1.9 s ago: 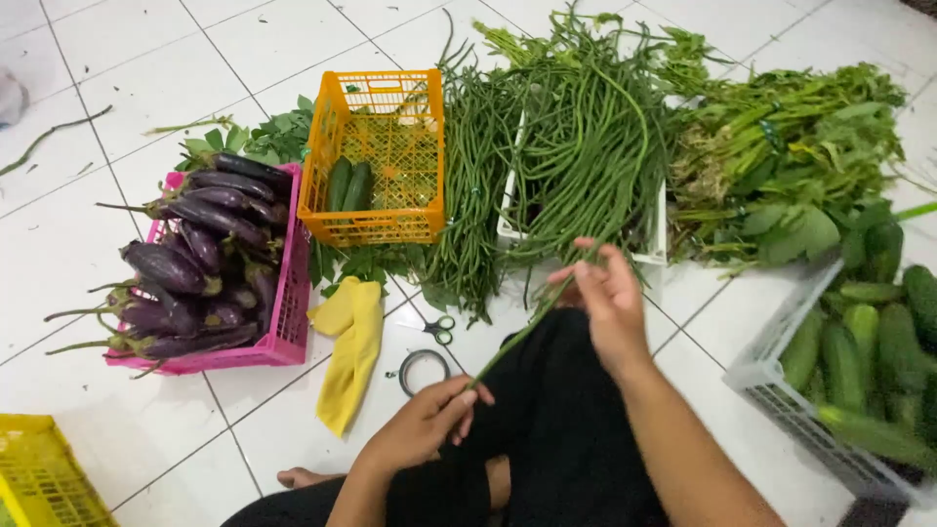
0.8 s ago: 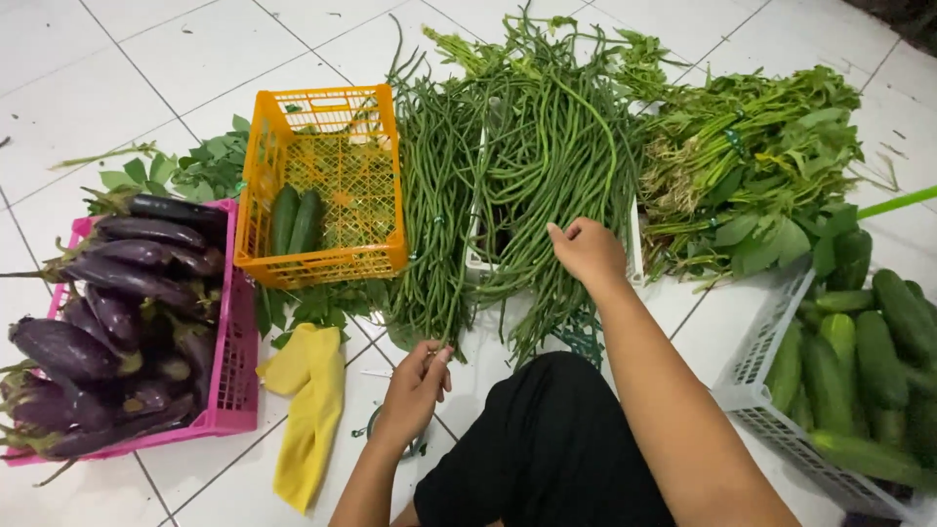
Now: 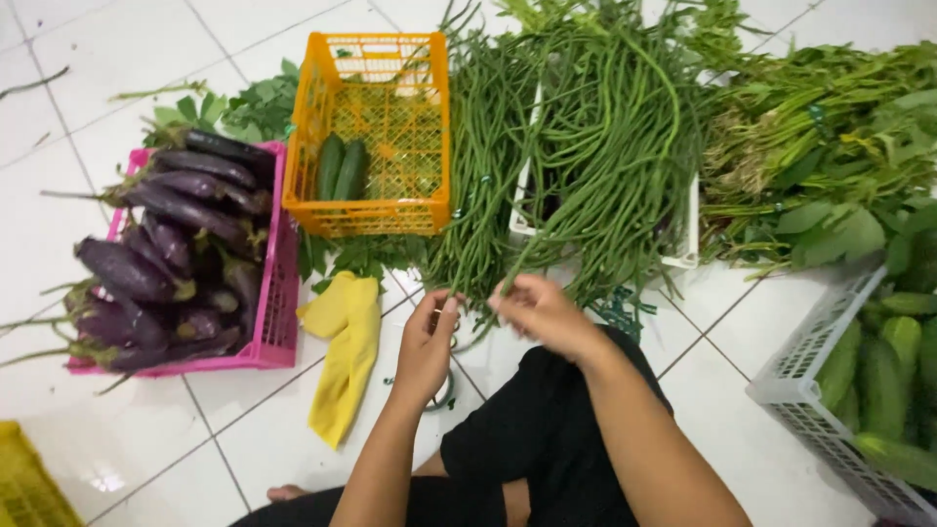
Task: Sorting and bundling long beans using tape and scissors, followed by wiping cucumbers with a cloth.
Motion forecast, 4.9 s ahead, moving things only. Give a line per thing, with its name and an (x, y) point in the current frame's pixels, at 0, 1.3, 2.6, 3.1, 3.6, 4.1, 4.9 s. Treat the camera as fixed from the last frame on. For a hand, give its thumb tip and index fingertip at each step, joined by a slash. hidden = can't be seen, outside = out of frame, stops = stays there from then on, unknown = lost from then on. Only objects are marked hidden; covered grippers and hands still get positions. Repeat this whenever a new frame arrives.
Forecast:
bunch of long beans: (471, 234) (453, 236) (439, 240) (443, 258) (501, 327) (523, 247) (454, 261)
left hand: (450, 302)/(466, 298) (448, 324)/(457, 337) (434, 311)/(452, 313) (432, 319)/(463, 334) (509, 424)/(514, 424) (489, 407)/(485, 418) (458, 331)/(463, 345)
right hand: (498, 302)/(495, 301) (524, 177)/(547, 158) (477, 256)/(474, 275) (507, 227)/(494, 245) (495, 223)/(454, 244) (516, 155)/(494, 136) (576, 215)/(585, 219)

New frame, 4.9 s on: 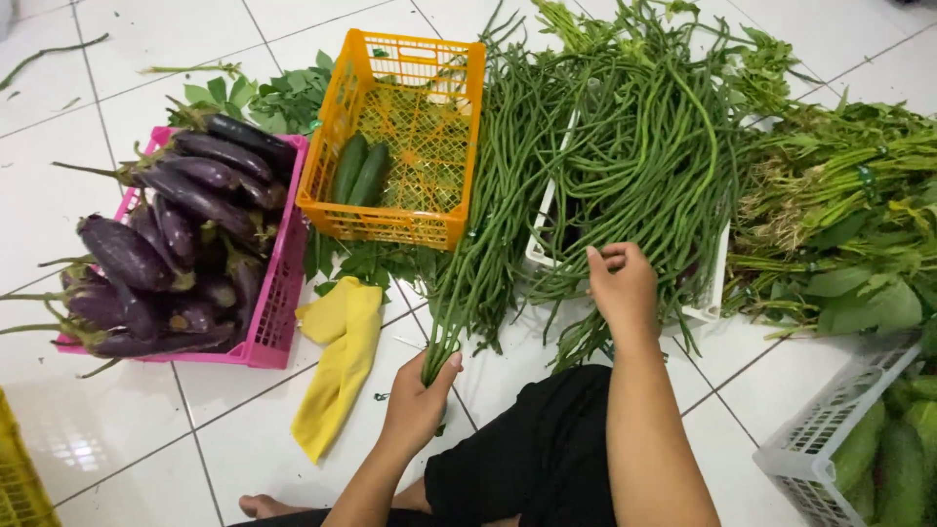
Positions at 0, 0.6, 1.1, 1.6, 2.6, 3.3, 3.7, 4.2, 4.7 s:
bunch of long beans: (461, 285) (461, 288) (448, 278) (447, 283) (517, 225) (390, 267) (437, 284) (433, 288) (408, 295)
left hand: (455, 360)/(459, 374) (456, 366)/(458, 383) (432, 352)/(448, 355) (439, 363)/(433, 376) (444, 443)/(428, 447) (393, 362)/(396, 365) (413, 402)/(429, 421) (401, 394)/(388, 407) (391, 374)/(379, 389)
right hand: (593, 253)/(602, 258) (576, 244)/(584, 250) (501, 289)/(507, 294) (451, 302)/(460, 327) (490, 225)/(466, 240) (419, 342)/(422, 342) (446, 298)/(423, 296) (441, 300)/(422, 302) (475, 293)/(470, 285)

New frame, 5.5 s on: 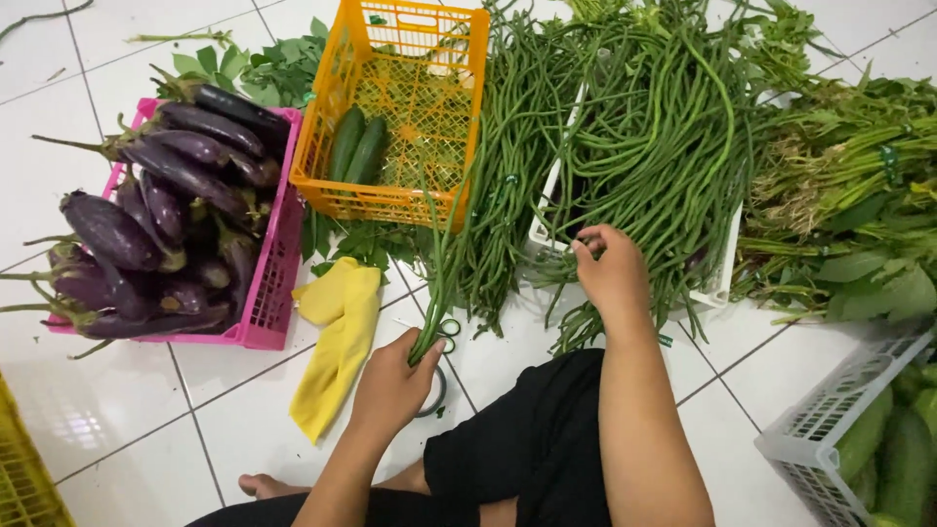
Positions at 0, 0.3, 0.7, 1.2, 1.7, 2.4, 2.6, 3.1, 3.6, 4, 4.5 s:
bunch of long beans: (444, 263) (444, 261) (437, 257) (435, 264) (439, 265) (429, 257) (429, 258) (474, 290) (502, 215) (412, 255) (398, 253)
left hand: (436, 344)/(426, 372) (441, 347)/(429, 366) (440, 338)/(433, 360) (439, 342)/(435, 363) (444, 346)/(440, 365) (423, 331)/(427, 339) (431, 331)/(432, 342) (467, 395)/(458, 379) (440, 387)/(425, 402) (392, 327)/(395, 335) (390, 329)/(394, 339)
right hand: (580, 246)/(582, 240) (586, 248)/(584, 229) (585, 243)/(587, 218) (603, 203)/(602, 219) (588, 213)/(594, 224) (433, 362)/(430, 357) (432, 354)/(435, 366) (487, 246)/(448, 257) (504, 209)/(465, 196) (433, 303)/(440, 299) (409, 352)/(415, 339)

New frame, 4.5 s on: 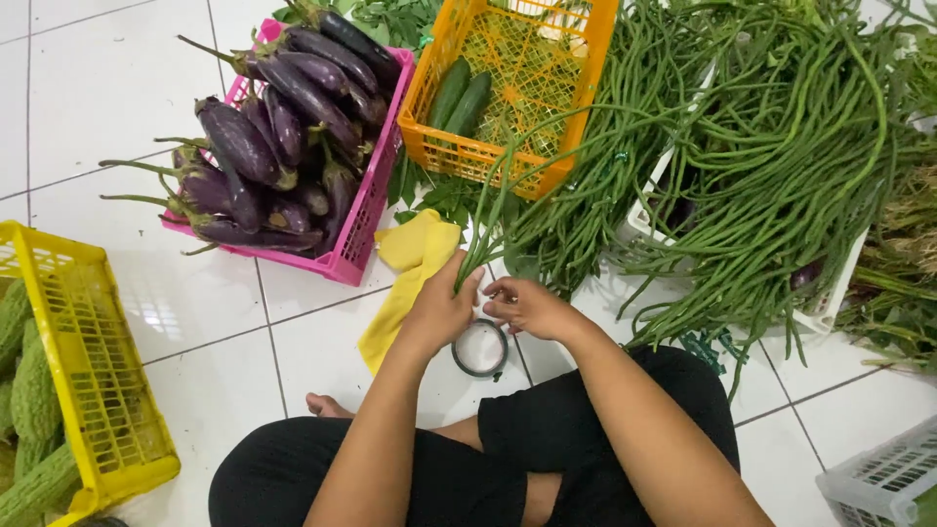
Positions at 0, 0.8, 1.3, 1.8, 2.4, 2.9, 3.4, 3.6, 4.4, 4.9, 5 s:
green tape roll: (480, 347) (484, 300) (480, 292) (479, 288) (487, 303) (493, 314) (495, 303) (496, 295) stops
left hand: (480, 277)/(480, 288) (451, 269)/(449, 285) (471, 284)/(465, 283) (462, 283)/(458, 288) (458, 290)/(456, 302) (461, 291)/(463, 291) (469, 279)/(452, 261) (462, 277)/(462, 282) (476, 285)/(473, 293) (470, 286)/(473, 287) (470, 283)/(472, 283)
right hand: (483, 306)/(487, 297) (492, 327)/(494, 313) (482, 313)/(485, 300) (479, 294)/(479, 290) (476, 299)/(478, 293) (477, 298)/(470, 294) (486, 278)/(487, 277) (485, 279)/(486, 280) (493, 287)/(491, 286) (486, 285)/(481, 283) (487, 284)/(483, 281)

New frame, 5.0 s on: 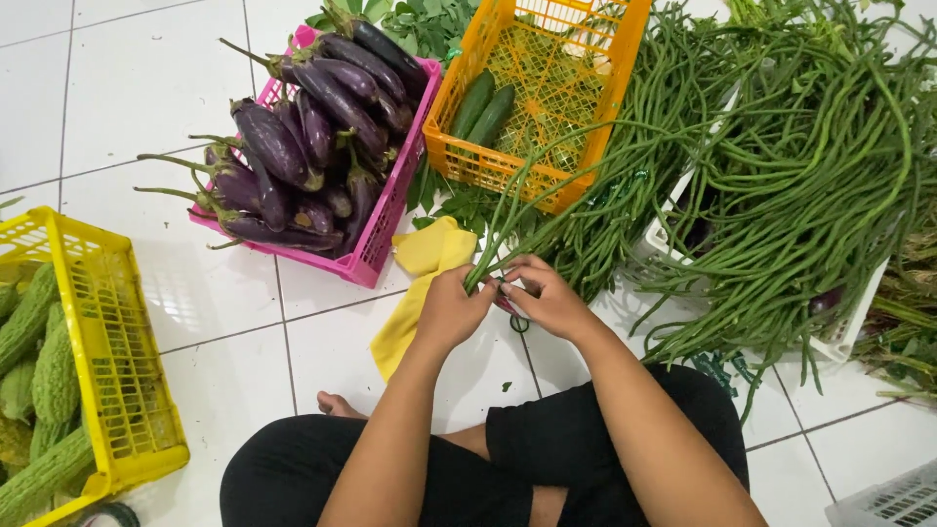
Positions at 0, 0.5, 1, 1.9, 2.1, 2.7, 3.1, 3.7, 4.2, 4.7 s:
green tape roll: (514, 297) (512, 303) (509, 292) (508, 293) (508, 294) (513, 297) (515, 306) (513, 298) (507, 289) (482, 251)
left hand: (491, 289)/(491, 289) (490, 286)/(486, 291) (487, 281)/(480, 261) (477, 272)/(494, 282) (479, 273)/(495, 277) (489, 280)/(500, 273) (497, 271)/(505, 285) (489, 265)/(504, 271) (486, 264)/(503, 271) (491, 268)/(500, 254)
right hand: (506, 290)/(502, 288) (496, 299)/(498, 279) (511, 276)/(503, 278) (510, 278)/(505, 280) (507, 281)/(504, 282) (506, 277)/(503, 281) (507, 278)/(502, 283) (509, 280)/(501, 269) (497, 281)/(518, 260) (507, 282)/(504, 280)

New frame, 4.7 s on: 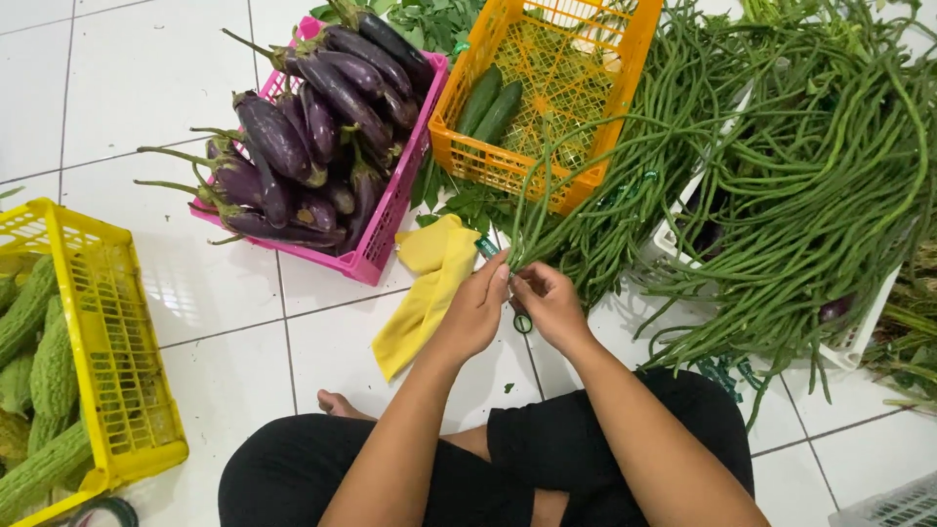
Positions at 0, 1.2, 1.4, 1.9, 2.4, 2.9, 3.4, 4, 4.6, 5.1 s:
bunch of long beans: (539, 217) (539, 219) (550, 214) (567, 217) (570, 217) (563, 207) (560, 218) (546, 223) (540, 225) (534, 222)
green tape roll: (489, 252) (482, 251) (491, 256) (521, 257) (528, 254) (546, 253) (556, 269) (547, 282) (542, 289) (537, 287)
left hand: (499, 269)/(507, 254) (506, 272)/(505, 265) (521, 293)/(516, 283) (529, 304)/(528, 304) (536, 301)/(534, 303) (528, 294)/(525, 293) (519, 297)/(508, 295) (509, 285)/(508, 273) (499, 282)/(506, 291) (502, 272)/(507, 277)
right hand: (514, 283)/(511, 280) (518, 283)/(512, 282) (540, 264)/(531, 259) (525, 261)/(534, 248) (535, 256)/(543, 239) (565, 259)/(558, 242) (576, 271)/(562, 254) (554, 287)/(551, 289) (544, 289)/(551, 312) (556, 301)/(543, 290)

